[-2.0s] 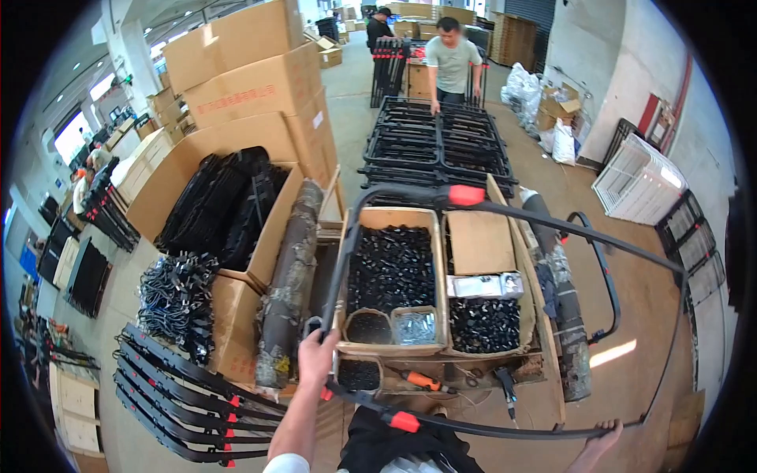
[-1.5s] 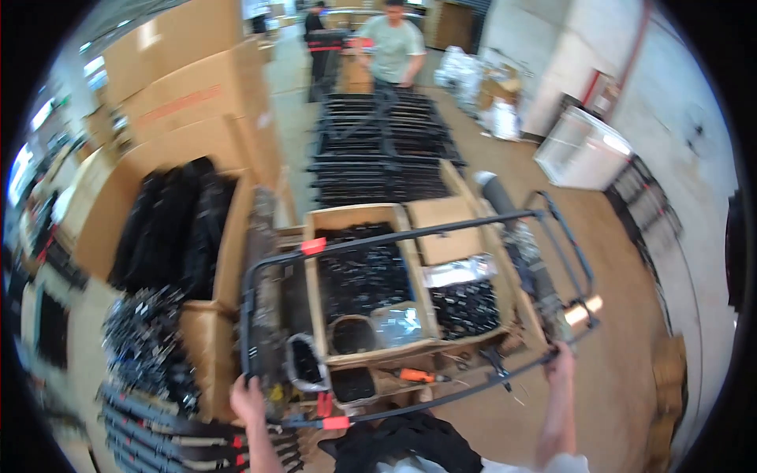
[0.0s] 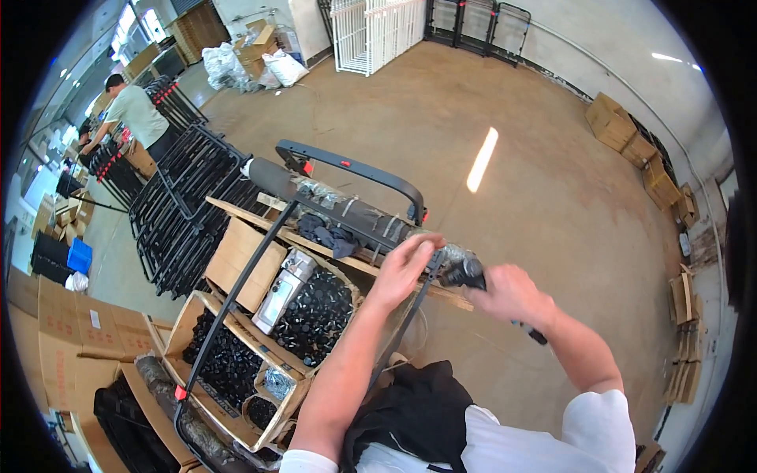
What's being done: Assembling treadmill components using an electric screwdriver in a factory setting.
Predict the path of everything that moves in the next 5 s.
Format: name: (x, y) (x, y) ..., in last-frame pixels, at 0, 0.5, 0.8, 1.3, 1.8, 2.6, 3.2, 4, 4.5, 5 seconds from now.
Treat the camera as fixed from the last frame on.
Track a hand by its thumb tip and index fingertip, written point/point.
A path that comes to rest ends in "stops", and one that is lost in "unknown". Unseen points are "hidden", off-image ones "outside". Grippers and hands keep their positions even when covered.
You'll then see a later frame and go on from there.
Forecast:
black tubular frame with red clips: (234, 292) (234, 292) (234, 292) (234, 292) (234, 292) (234, 292) (234, 292) (226, 321) stops
black pistol-grip power driver: (466, 274) (454, 257) (454, 259) (458, 253) (339, 193) (282, 172) (287, 174) (248, 174) (240, 407) (233, 416)
left hand: (431, 244)/(440, 241) (455, 243)/(461, 242) (452, 244)/(459, 244) (458, 241)/(466, 241) (328, 174)/(339, 177) (269, 159)/(279, 160) (272, 161)/(283, 162) (228, 234)/(249, 234) (229, 402)/(241, 405) (218, 411)/(229, 412)
right hand: (472, 294)/(487, 291) (452, 275)/(466, 273) (452, 277)/(469, 277) (463, 282)/(472, 278) (338, 209)/(355, 210) (283, 184)/(297, 183) (290, 189)/(301, 191) (247, 196)/(252, 187) (263, 422)/(237, 403) (247, 430)/(227, 410)

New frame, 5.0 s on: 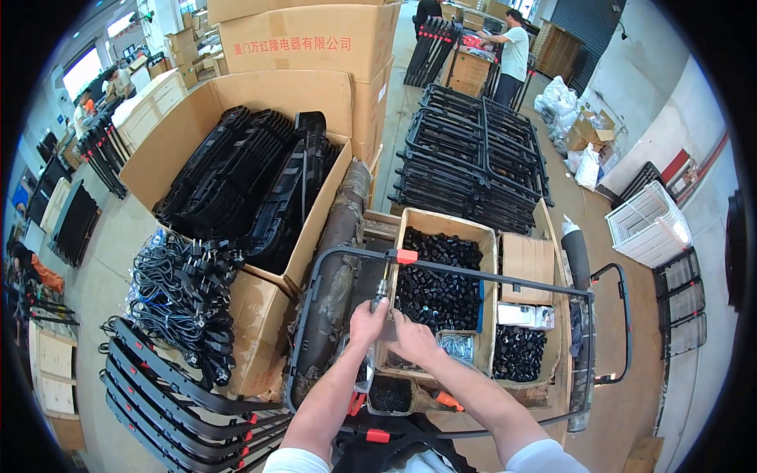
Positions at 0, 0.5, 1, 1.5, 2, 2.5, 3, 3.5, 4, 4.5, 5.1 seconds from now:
black pistol-grip power driver: (382, 317) (387, 313) (387, 308) (385, 308) (385, 310) (398, 315) (400, 315) stops
left hand: (385, 300)/(377, 307) (389, 298)/(377, 305) (390, 294)/(374, 300) (394, 298)/(367, 301) (392, 303)/(367, 305) (404, 307)/(381, 308) stops
right hand: (388, 345)/(398, 312) (390, 340)/(402, 305) (387, 336)/(402, 300) (389, 337)/(394, 316) (389, 342)/(393, 320) (397, 343)/(411, 316) (402, 343)/(413, 315) (401, 342)/(414, 310) (401, 339)/(415, 306) (403, 337)/(407, 316) (402, 341)/(408, 321)

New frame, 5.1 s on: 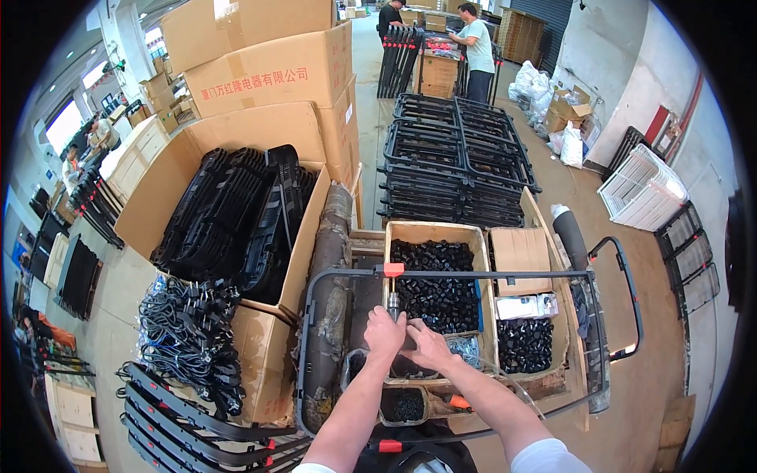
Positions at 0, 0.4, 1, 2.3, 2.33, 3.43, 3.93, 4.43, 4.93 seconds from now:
black pistol-grip power driver: (399, 322) (396, 334) outside (379, 465) (379, 465) (376, 470) (390, 469) (393, 464) (394, 461)
left hand: (404, 316)/(383, 316) (402, 326)/(379, 326) outside (383, 459)/(372, 457) (383, 459)/(372, 457) (381, 465)/(372, 465) (395, 464)/(385, 463) (397, 459)/(386, 457) (399, 453)/(387, 454)
right hand: (404, 352)/(406, 332) (403, 363)/(406, 338) outside outside/(392, 459) outside/(392, 459) outside outside/(403, 468) outside/(405, 462) outside/(407, 458)

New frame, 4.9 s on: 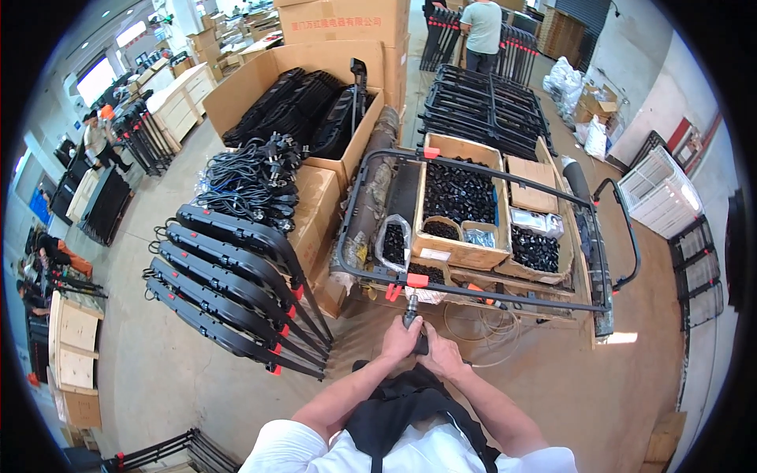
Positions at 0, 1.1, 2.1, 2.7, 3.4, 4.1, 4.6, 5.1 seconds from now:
black pistol-grip power driver: (414, 326) (409, 341) (538, 315) stops
small black plastic end cap: hidden hidden hidden (570, 212) hidden hidden hidden (586, 200)
small black plastic end cap: hidden hidden hidden hidden (579, 269) (609, 314) stops
left hand: (420, 318)/(406, 325) (416, 339)/(406, 343) (502, 257)/(502, 255) (565, 218)/(564, 215) (583, 205)/(588, 204) stops
right hand: (419, 357)/(427, 325) (420, 373)/(423, 346) (536, 332)/(543, 322) (537, 262)/(538, 260) (578, 273)/(575, 265) (604, 320)/(609, 315) (600, 322)/(603, 314) (600, 316)/(604, 319)

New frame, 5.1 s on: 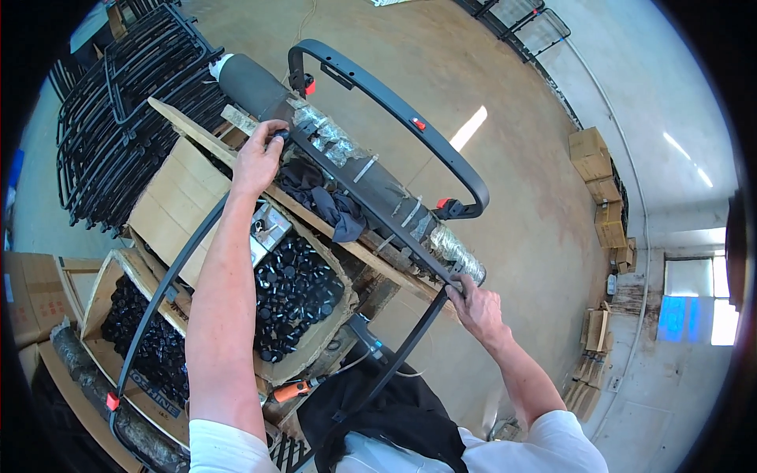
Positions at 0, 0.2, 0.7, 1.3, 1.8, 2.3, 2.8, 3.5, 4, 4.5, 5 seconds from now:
left hand: (284, 138)/(285, 123) (283, 141)/(285, 126) (285, 137)/(285, 125) (286, 139)/(286, 127) (290, 138)/(288, 119) (251, 128)/(223, 114) (263, 130)/(243, 126) (249, 311)/(251, 302) (266, 445)/(263, 440) outside outside
right hand: (449, 294)/(458, 281) (451, 295)/(462, 284) (454, 313)/(473, 297) (475, 310)/(475, 302) (458, 310)/(466, 295) (446, 291)/(467, 299) (445, 290)/(465, 299) (369, 188)/(360, 178) (310, 126)/(310, 124) (306, 119)/(311, 110) (333, 270)/(343, 233)

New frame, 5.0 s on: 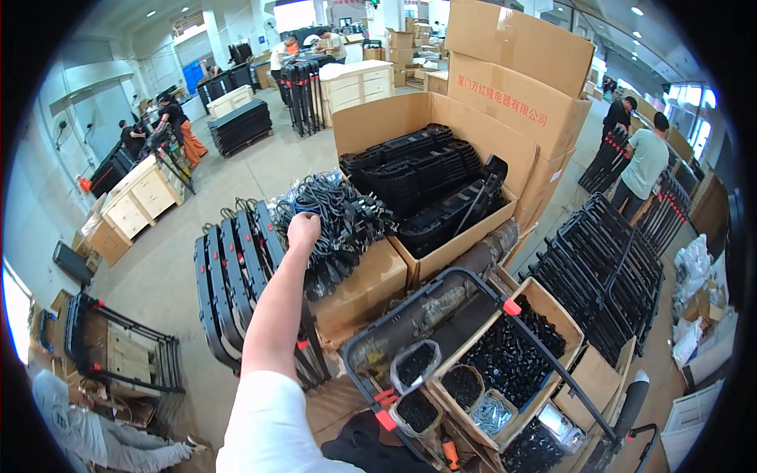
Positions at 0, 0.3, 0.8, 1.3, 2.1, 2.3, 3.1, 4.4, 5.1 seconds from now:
bundled black power cord: hidden (324, 198) (288, 181) (314, 150) (498, 380) (474, 432) outside (345, 406) (343, 401)
left hand: (317, 216)/(315, 220) (326, 202)/(323, 215) (299, 183)/(302, 190) (316, 156)/(331, 164) (495, 388)/(482, 406) (482, 431)/(463, 446) (388, 432)/(401, 394) (358, 391)/(354, 395) (353, 384)/(353, 391)
right hand: outside outside outside (496, 453)/(505, 451) (569, 355)/(551, 355) (613, 362)/(603, 365) outside (345, 412)/(335, 413) (344, 407)/(331, 408)

